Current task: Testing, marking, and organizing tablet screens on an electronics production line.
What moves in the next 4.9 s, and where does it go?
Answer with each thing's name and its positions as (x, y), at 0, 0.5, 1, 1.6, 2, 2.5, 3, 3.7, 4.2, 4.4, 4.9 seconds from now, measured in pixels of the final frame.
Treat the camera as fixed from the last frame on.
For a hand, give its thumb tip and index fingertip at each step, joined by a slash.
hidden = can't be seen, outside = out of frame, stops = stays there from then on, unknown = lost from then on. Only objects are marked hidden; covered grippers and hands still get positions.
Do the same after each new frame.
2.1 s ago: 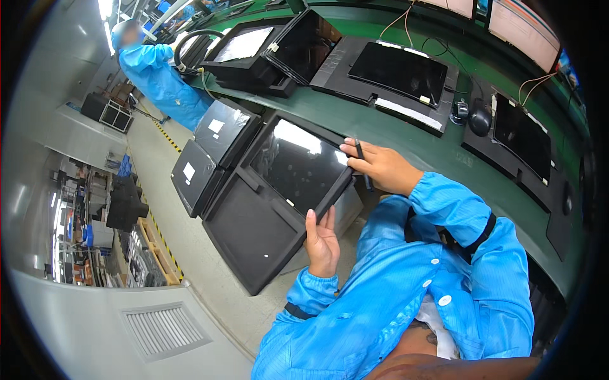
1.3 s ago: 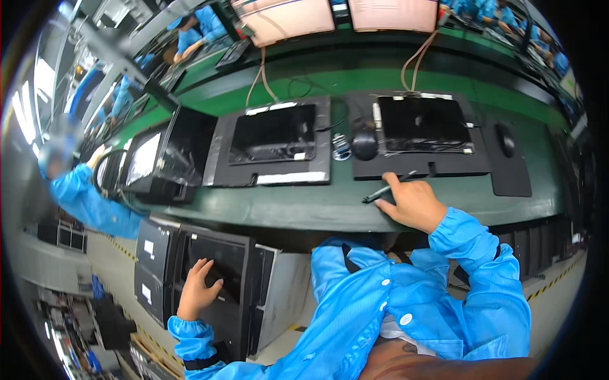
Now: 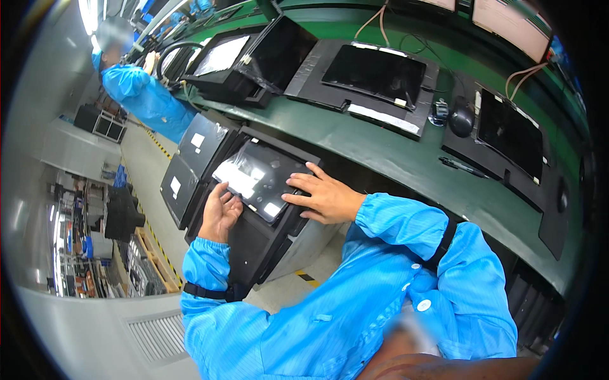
film-wrapped tablet: (261, 179) (296, 135) (562, 253) (560, 251) (560, 251) (560, 251) (560, 251) (560, 251) (560, 251) (564, 250) (557, 248)
film-wrapped tablet: (510, 133) (510, 133) (510, 133) (514, 136) (518, 137) (401, 155) (395, 167) (280, 188) (261, 179) (295, 178) (295, 178)
black pen: (463, 167) (463, 167) hidden hidden hidden (454, 175) (431, 225) (471, 186) stops
black cable with white plug: hidden (547, 162) (547, 162) (540, 160) (560, 158) (541, 177) stops
left hand: (228, 181)/(235, 189) (276, 156)/(280, 135) (508, 183)/(519, 146) (509, 171)/(515, 143) (507, 154)/(526, 137) (367, 146)/(367, 133) (379, 166)/(384, 158) (247, 183)/(255, 176) (229, 164)/(219, 161) (344, 178)/(350, 168) (526, 243)/(523, 243)
right hand: (304, 214)/(286, 197) (378, 166)/(377, 119) (566, 265)/(562, 261) (537, 165)/(537, 155) (555, 162)/(558, 154) (470, 183)/(473, 178) (411, 219)/(407, 207) (488, 189)/(489, 174) (528, 220)/(543, 212) (538, 252)/(557, 249) (535, 286)/(539, 274)

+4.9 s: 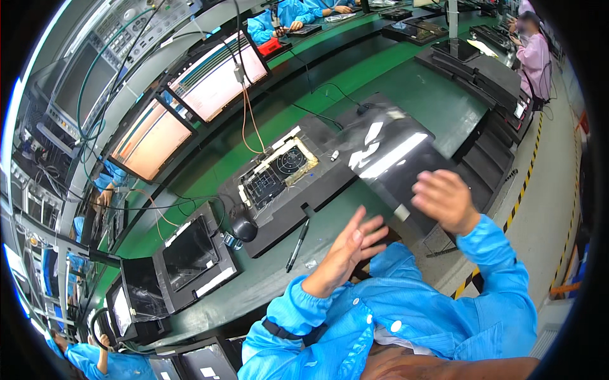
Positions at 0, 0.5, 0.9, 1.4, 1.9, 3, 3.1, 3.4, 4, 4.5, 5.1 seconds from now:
film-wrapped tablet: (400, 169) (231, 272) (240, 287) (221, 271) (276, 320) (287, 307) (283, 306) (295, 235) (286, 173) (287, 173) (281, 173)
black cable with white plug: (335, 154) (335, 154) (335, 156) (264, 265) (285, 285) (275, 262) (277, 257) (320, 172) (323, 152) (325, 140) hidden
left hand: (358, 232)/(372, 217) (228, 296)/(231, 280) (230, 308)/(225, 293) (211, 290)/(213, 277) (274, 340)/(270, 318) (280, 327)/(278, 304) (276, 323)/(274, 301) (247, 231)/(245, 212) (284, 221)/(250, 193) (279, 218)/(250, 194) (271, 216)/(241, 191)
right hand: (431, 203)/(417, 199) (361, 123)/(364, 107) (343, 156)/(337, 147) (280, 264)/(274, 257) (301, 276)/(291, 274) (301, 250)/(296, 243) (297, 240)/(296, 227) (328, 198)/(314, 193) (322, 161)/(330, 143) (330, 172)/(324, 155) (315, 174)/(312, 152)

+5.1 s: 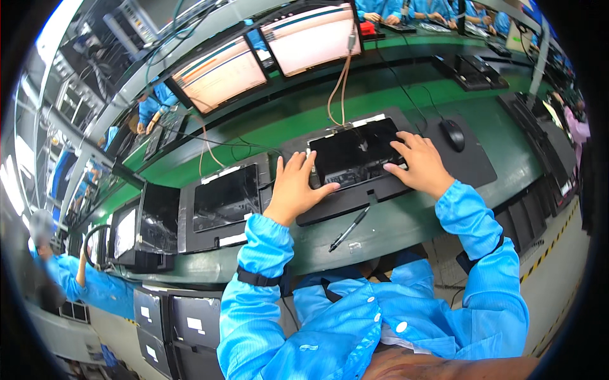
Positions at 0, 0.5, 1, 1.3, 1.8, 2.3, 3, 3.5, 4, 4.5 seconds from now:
film-wrapped tablet: (226, 198) (226, 198) (224, 200) (217, 202) (243, 270) (253, 279) (216, 375) (205, 369) stops
black pen: (349, 228) (349, 228) (349, 228) (349, 228) (376, 246) (324, 292) (333, 237) (326, 231) stops
black foam tray: hidden hidden hidden hidden hidden hidden hidden (444, 78) (444, 78) (431, 78)
film-wrapped tablet: hidden hidden hidden hidden hidden hidden hidden hidden (428, 73) (415, 74)
black cable with dark plug: hidden (266, 185) (264, 182) (256, 161) hidden hidden hidden hidden hidden hidden
left hand: (332, 190)/(310, 155) (251, 230)/(217, 206) (252, 228)/(222, 197) (215, 218)/(216, 199) (221, 270)/(228, 260) (235, 281)/(240, 268) outside (236, 336)/(229, 325) (323, 249)/(323, 238) (319, 253)/(319, 245)
right hand: (390, 166)/(394, 144) (269, 184)/(270, 173) (265, 189)/(266, 182) (269, 184)/(264, 172) (345, 254)/(347, 245) (301, 297)/(293, 291) (347, 232)/(343, 221) (337, 233)/(343, 224) (447, 95)/(444, 101) (423, 83)/(427, 95)

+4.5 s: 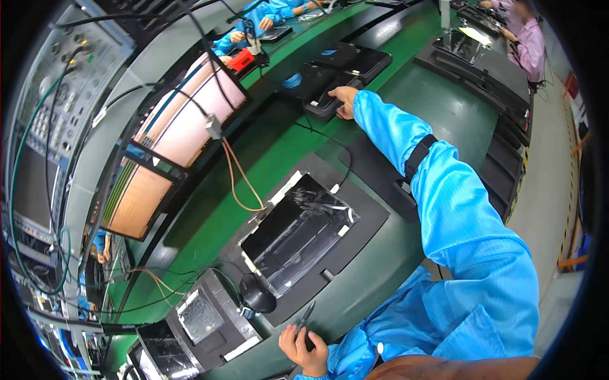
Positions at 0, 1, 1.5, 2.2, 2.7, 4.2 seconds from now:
black foam tray: (333, 80) (454, 116) (461, 124) stops
film-wrapped tablet: (314, 85) (465, 122) (475, 105) (226, 356) (229, 374) (233, 361)
film-wrapped tablet: (354, 60) (423, 89) (427, 97) stops
black cable with dark plug: hidden hidden hidden hidden (230, 282) (252, 354)
left hand: (308, 334)/(304, 330) (302, 333)/(300, 329) (323, 335)/(319, 333) (239, 375)/(232, 363) outside outside/(241, 376)
right hand: (327, 91)/(337, 100) (492, 105)/(489, 108) (496, 82)/(498, 83) (251, 300)/(247, 283) (230, 290)/(231, 280) (259, 356)/(252, 349)

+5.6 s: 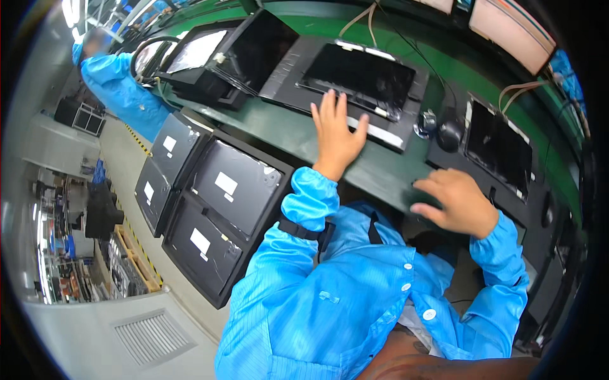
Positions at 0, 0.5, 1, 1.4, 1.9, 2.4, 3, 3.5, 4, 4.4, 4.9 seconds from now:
black foam tray with compartments: hidden hidden hidden (498, 315) (492, 316) (513, 336) (203, 220) (212, 208) (215, 218) (225, 202) (225, 202)
left hand: (364, 116)/(344, 93) (308, 257)/(305, 243) (277, 221)/(269, 204) (348, 228)/(350, 217) (413, 239)/(418, 233) (419, 262)/(427, 253) (266, 335)/(263, 319) (230, 249)/(203, 239) (241, 257)/(205, 242) (333, 255)/(326, 226) (414, 187)/(419, 167)
right hand: (418, 211)/(422, 188) (429, 229)/(435, 229) (433, 250)/(435, 246) (500, 321)/(504, 328) (488, 335)/(485, 333) (497, 365)/(509, 356) (220, 233)/(196, 230) (267, 180)/(270, 153) (260, 167)/(258, 148) (347, 221)/(343, 193) (475, 220)/(479, 215)

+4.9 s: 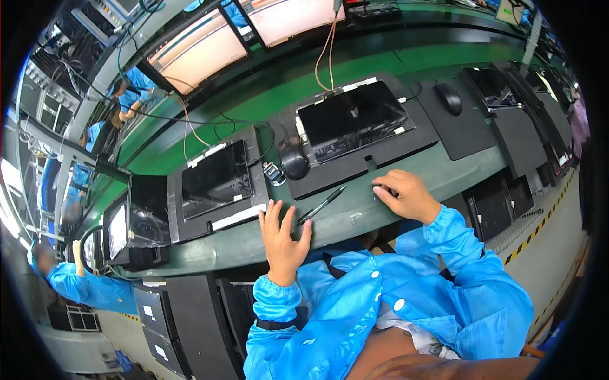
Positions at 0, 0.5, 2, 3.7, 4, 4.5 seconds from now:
left hand: (307, 223)/(294, 208) (306, 224)/(295, 211) (289, 192)/(268, 174) stops
right hand: (377, 195)/(377, 187) (378, 191)/(378, 184) (288, 164)/(268, 160) (295, 157)/(272, 151) (299, 154)/(275, 146) (299, 143)/(281, 131)

